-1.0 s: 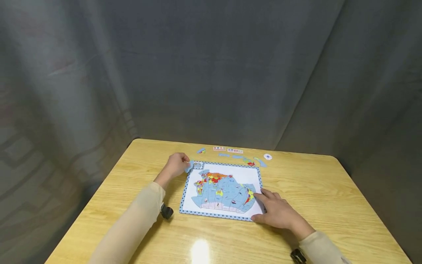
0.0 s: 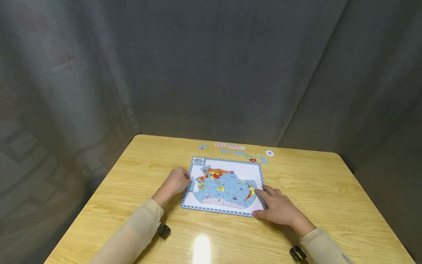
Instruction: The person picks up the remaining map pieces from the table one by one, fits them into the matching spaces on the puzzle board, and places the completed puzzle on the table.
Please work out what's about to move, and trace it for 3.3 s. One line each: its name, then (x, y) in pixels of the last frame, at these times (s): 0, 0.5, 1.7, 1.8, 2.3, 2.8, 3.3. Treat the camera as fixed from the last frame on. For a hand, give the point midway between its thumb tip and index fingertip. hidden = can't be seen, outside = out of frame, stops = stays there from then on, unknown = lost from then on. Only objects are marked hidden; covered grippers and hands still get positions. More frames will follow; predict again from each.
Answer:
left hand: (192, 183) (193, 183) (196, 185) (196, 185) (196, 184) (199, 166) (204, 152)

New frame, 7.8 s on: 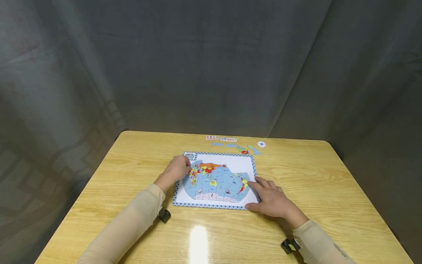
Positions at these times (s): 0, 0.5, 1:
left hand: (192, 170) (197, 165) (209, 152)

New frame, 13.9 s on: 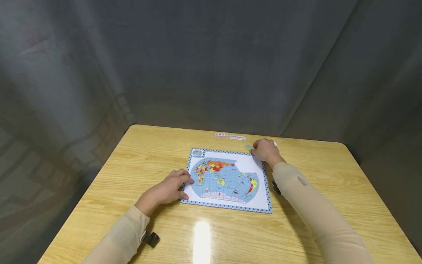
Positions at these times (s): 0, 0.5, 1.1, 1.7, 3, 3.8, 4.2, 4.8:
green and red North America puzzle piece: (250, 148) (250, 148) (244, 162) (241, 167) stops
right hand: (256, 149) (257, 146) (250, 161) (247, 165) (245, 167) (245, 168) (249, 168) (251, 167)

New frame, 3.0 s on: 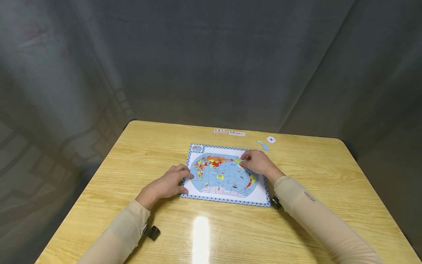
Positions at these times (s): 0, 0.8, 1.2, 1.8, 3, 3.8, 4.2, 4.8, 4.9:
curved blue and green puzzle piece: (264, 146) (264, 146) (264, 146) (264, 146) (264, 146) (263, 144) (261, 144) (252, 152) (250, 153)
right hand: (244, 163) (244, 163) (248, 163) (250, 162) (263, 152) (270, 147) (270, 147) (260, 153) (258, 155)

